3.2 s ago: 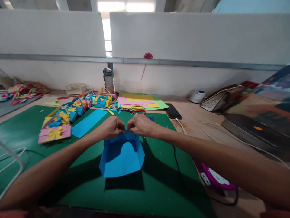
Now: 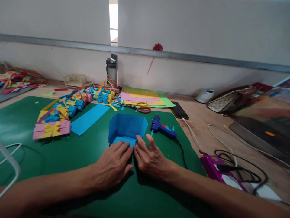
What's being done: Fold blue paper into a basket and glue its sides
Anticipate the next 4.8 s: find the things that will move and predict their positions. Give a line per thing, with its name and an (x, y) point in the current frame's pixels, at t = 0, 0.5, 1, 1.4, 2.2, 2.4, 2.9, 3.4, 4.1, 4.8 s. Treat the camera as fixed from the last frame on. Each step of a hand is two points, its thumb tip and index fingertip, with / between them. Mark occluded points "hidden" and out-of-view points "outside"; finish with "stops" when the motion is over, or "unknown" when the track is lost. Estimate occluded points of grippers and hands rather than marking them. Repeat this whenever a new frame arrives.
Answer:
folded blue paper basket: (128, 130) (129, 138) (126, 138) (128, 137) (126, 138) (125, 138) (122, 136) (124, 138) (115, 137) (116, 136)
left hand: (132, 166)/(134, 155) (133, 164)/(132, 152) (137, 162)/(131, 155) (139, 162)/(131, 152) (140, 161)/(131, 153) (139, 161)/(131, 152) (138, 160)/(130, 153) (133, 165)/(134, 158) (132, 160)/(130, 157) (134, 158)/(129, 155)
right hand: (137, 151)/(135, 148) (148, 163)/(142, 156) (139, 147)/(145, 128) (145, 146)/(149, 128) (152, 149)/(156, 130) (153, 146)/(154, 129) (147, 149)/(149, 131) (145, 154)/(145, 138) (152, 175)/(145, 156) (149, 176)/(141, 163)

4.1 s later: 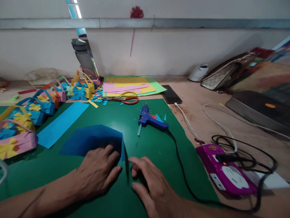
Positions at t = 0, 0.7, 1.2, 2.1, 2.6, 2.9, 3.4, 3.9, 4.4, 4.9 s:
folded blue paper basket: (95, 140) (96, 139) (106, 136) (102, 138) (92, 136) (84, 138) (90, 144) (89, 145) (99, 145) (103, 141)
left hand: (118, 164)/(116, 160) (120, 161)/(116, 157) (123, 162)/(118, 156) (123, 162)/(116, 156) (111, 142)/(101, 161) (99, 143)/(94, 158) (112, 161)/(111, 168) (110, 158)/(111, 164) (112, 171)/(119, 163) (122, 182)/(123, 159)
right hand: (140, 182)/(128, 161) (135, 183)/(124, 171) (132, 181)/(122, 181) (130, 183)/(123, 182) (129, 190)/(124, 189) (129, 192)/(124, 190) (129, 193)/(124, 190) (130, 193)/(124, 190) (131, 188)/(122, 188) (133, 176)/(116, 169)

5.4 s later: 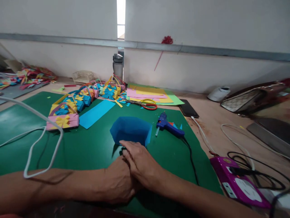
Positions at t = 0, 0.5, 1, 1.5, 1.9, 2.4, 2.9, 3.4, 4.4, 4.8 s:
left hand: (140, 186)/(144, 174) (117, 138)/(109, 143) (111, 147)/(103, 151) (112, 147)/(104, 151) (112, 147)/(104, 152) (117, 149)/(103, 157) (111, 147)/(105, 151) (111, 144)/(110, 146) (115, 149)/(108, 149) (112, 143)/(109, 149)
right hand: (126, 152)/(118, 144) (127, 150)/(122, 147) (125, 153)/(121, 149) (124, 152)/(120, 146) (125, 153)/(120, 146) (124, 148)/(121, 145) (125, 146)/(121, 144) (125, 154)/(121, 149) (123, 145)/(120, 143) (124, 145)/(122, 145)

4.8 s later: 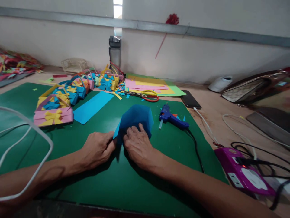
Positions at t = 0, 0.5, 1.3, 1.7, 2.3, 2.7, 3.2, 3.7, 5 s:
folded blue paper basket: (134, 123) (135, 124) (136, 126) (138, 111) (129, 127) (129, 121) (132, 118) (135, 120) (136, 123)
left hand: (113, 139)/(111, 145) (113, 140)/(108, 147) (118, 143)/(112, 148) (114, 126)/(117, 125) (122, 137)/(117, 139) (120, 136)/(119, 136) (119, 137)/(120, 136) (120, 140)/(121, 140) (145, 185)/(138, 150)
right hand: (127, 141)/(124, 140) (126, 147)/(122, 143) (139, 144)/(137, 141) (140, 136)/(132, 134) (139, 136)/(136, 139) (140, 137)/(136, 139) (140, 139)/(137, 142) (137, 141)/(134, 146) (136, 139)/(127, 129)

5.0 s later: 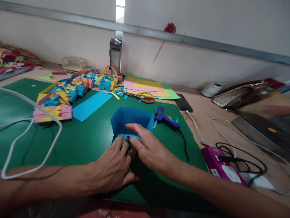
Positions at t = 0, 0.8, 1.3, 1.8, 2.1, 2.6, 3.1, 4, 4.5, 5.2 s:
blue hot glue gun: (165, 119) (165, 119) (165, 119) (165, 119) (165, 119) (165, 119) (163, 118) (183, 140) (141, 128) (137, 126)
left hand: (138, 179)/(133, 148) (141, 180)/(139, 147) (142, 176)/(138, 141) (142, 173)/(137, 143) (138, 168)/(136, 144) (133, 166)/(135, 151) (137, 171)/(133, 154) (140, 175)/(133, 152) (141, 175)/(136, 152) (141, 174)/(138, 149)
right hand: (132, 136)/(124, 127) (131, 131)/(126, 130) (133, 130)/(128, 128) unknown

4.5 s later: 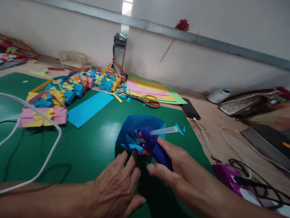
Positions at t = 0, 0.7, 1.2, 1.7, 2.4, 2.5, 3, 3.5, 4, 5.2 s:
blue hot glue gun: (150, 144) (143, 140) (144, 144) (142, 144) (140, 138) (144, 141) (144, 142) (170, 155) (165, 152) (167, 151)
left hand: (146, 200)/(139, 168) (146, 198)/(143, 164) (145, 198)/(142, 163) (145, 198)/(144, 162) (145, 198)/(142, 164) (145, 198)/(143, 163) (145, 199)/(141, 165) stops
right hand: (148, 163)/(141, 150) (142, 157)/(137, 151) (144, 160)/(141, 156) (144, 161)/(141, 157) (144, 154)/(140, 150) (146, 157)/(142, 153) (147, 159)/(141, 153) (169, 172)/(156, 153) (166, 167)/(161, 162) (165, 167)/(161, 161)

